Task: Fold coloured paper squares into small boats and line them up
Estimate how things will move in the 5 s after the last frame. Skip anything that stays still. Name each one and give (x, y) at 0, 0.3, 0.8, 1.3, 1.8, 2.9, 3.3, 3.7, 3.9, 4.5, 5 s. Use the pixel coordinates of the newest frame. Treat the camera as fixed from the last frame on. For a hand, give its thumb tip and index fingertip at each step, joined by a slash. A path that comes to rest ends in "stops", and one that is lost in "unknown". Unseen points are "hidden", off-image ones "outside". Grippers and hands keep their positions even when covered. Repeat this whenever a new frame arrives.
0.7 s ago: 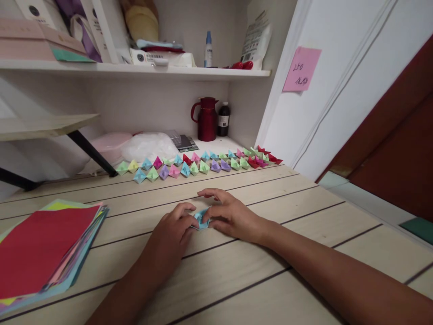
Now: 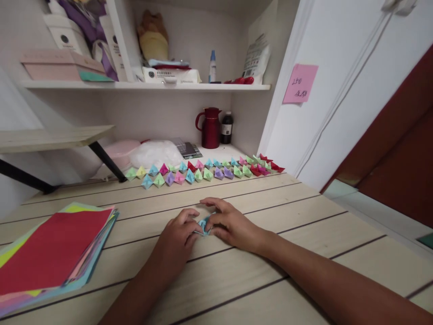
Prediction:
light blue paper boat: (202, 227) (203, 225) (203, 226) (203, 225) (200, 225) (130, 180) (132, 187) stops
left hand: (194, 233)/(202, 238) (190, 237)/(199, 233) (183, 236)/(193, 230) (186, 233)/(193, 227) (187, 231)/(192, 236) (121, 186)/(123, 191) (127, 197)/(123, 191) unknown
right hand: (212, 231)/(206, 232) (219, 224)/(210, 211) (221, 220)/(211, 209) (219, 221)/(211, 212) (218, 217)/(210, 211) (215, 215)/(209, 213) stops

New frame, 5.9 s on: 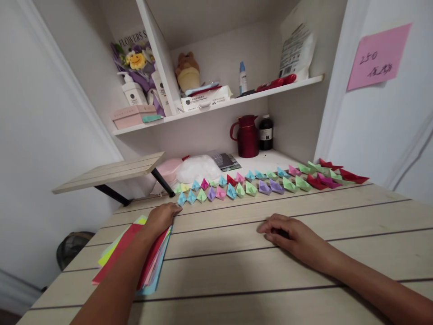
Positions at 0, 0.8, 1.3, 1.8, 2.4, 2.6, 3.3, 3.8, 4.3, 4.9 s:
red paper square: (130, 247) (130, 247) (130, 247) (130, 247) (130, 247) (130, 247) (141, 246) (142, 248) (136, 253) (124, 250)
left hand: (176, 215)/(184, 214) (178, 215)/(183, 216) (132, 227)/(140, 226) (140, 285)/(148, 256) (132, 287)/(144, 257) (132, 278)/(145, 256) (154, 248)/(145, 244) (160, 253)/(150, 246) (152, 243)/(138, 255) (129, 229)/(129, 238)
right hand: (268, 235)/(261, 236) (267, 235)/(261, 236) (268, 238)/(261, 237) (269, 242)/(262, 238) stops

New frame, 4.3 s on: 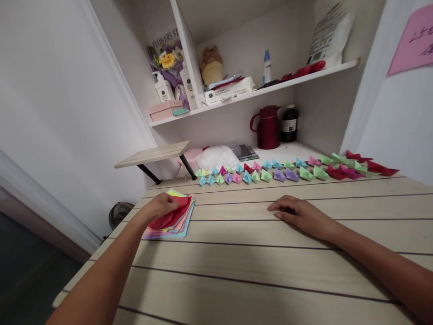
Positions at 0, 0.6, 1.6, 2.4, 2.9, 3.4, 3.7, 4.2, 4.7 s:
red paper square: (173, 209) (166, 206) (177, 204) (251, 194) (278, 213) (275, 201) (271, 198) (274, 202) (266, 195)
left hand: (183, 205)/(174, 212) (168, 193)/(167, 199) (187, 208)/(181, 199) (237, 182)/(238, 181) (263, 200)/(263, 199) (247, 192)/(238, 189) (270, 205)/(249, 188) (269, 207)/(258, 193) (256, 202)/(252, 198)
right hand: (276, 213)/(270, 212) (278, 214)/(271, 212) (279, 215)/(273, 213) (286, 197)/(275, 181) (307, 173)/(284, 183) (295, 190)/(291, 174) (291, 192)/(288, 179) (289, 198)/(282, 185) (286, 200)/(280, 191)

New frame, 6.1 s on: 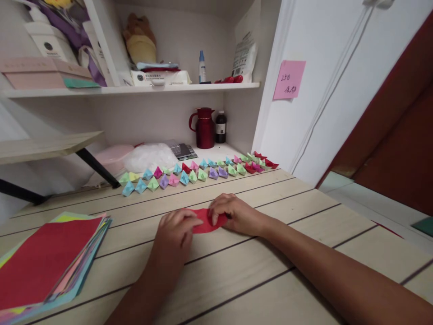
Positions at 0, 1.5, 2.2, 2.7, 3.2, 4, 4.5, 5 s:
red paper square: (204, 220) (204, 219) (205, 217) (206, 217) (208, 215) (228, 226) (234, 229) (217, 220)
left hand: (188, 227)/(201, 223) (192, 241)/(214, 231) (190, 242)/(213, 231) (190, 235)/(209, 231) (203, 224)/(210, 220) (195, 222)/(201, 219) (216, 246)/(222, 228) (211, 247)/(211, 229)
right hand: (221, 223)/(215, 229) (214, 211)/(217, 203) (222, 207)/(219, 198) (218, 215)/(225, 213) (210, 205)/(221, 213) (218, 219)/(222, 222) (222, 212)/(221, 216) (229, 209)/(215, 206)

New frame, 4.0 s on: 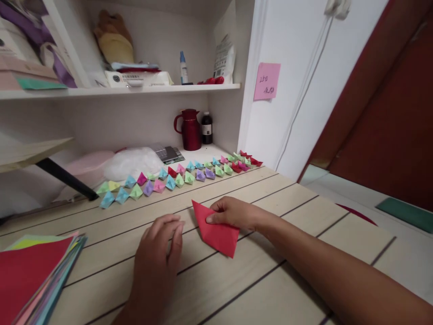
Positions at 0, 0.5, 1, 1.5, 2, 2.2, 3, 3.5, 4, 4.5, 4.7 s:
red paper square: (216, 230) (223, 233) (205, 225) (205, 229) (201, 226) (201, 226) (203, 223) (199, 226) (200, 230) (196, 214) (197, 209)
left hand: (181, 231)/(187, 227) (205, 253)/(211, 233) (200, 255)/(199, 235) (204, 253)/(200, 235) (200, 260)/(205, 243) (197, 254)/(204, 241) (184, 258)/(207, 236) (190, 258)/(208, 239) (197, 253)/(209, 242) (175, 236)/(182, 223) (168, 221)/(165, 217)
right hand: (205, 224)/(210, 227) (209, 216)/(209, 220) (216, 213)/(203, 210) (220, 221)/(210, 223) (207, 217)/(215, 218) (207, 216)/(215, 216) (212, 221)/(212, 205) (202, 221)/(204, 214) (204, 227)/(201, 216) (196, 212)/(207, 212) (197, 204)/(207, 208)

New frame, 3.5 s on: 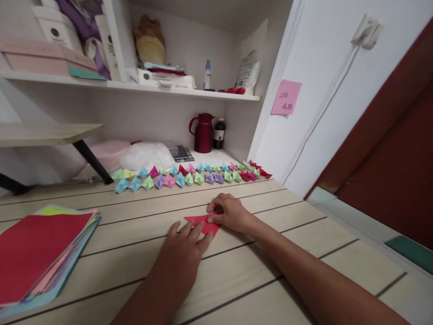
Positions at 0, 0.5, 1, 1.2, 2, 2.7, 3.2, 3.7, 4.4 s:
red paper square: (205, 224) (206, 228) (204, 212) (207, 206) (204, 209) (203, 217) (207, 223) (212, 225) (205, 240)
left hand: (194, 252)/(212, 238) (202, 248)/(213, 240) (184, 229)/(190, 218) (180, 213)/(175, 209) (196, 218)/(192, 223) (193, 215)/(189, 226) (198, 215)/(193, 230) (203, 220)/(198, 226) (195, 224)/(195, 222)
right hand: (208, 220)/(209, 214) (209, 225)/(207, 215) (205, 210)/(215, 212) (208, 202)/(215, 207) (203, 218)/(202, 206) (216, 197)/(208, 216) (215, 201)/(207, 203) (218, 206)/(212, 196) (209, 238)/(205, 223)

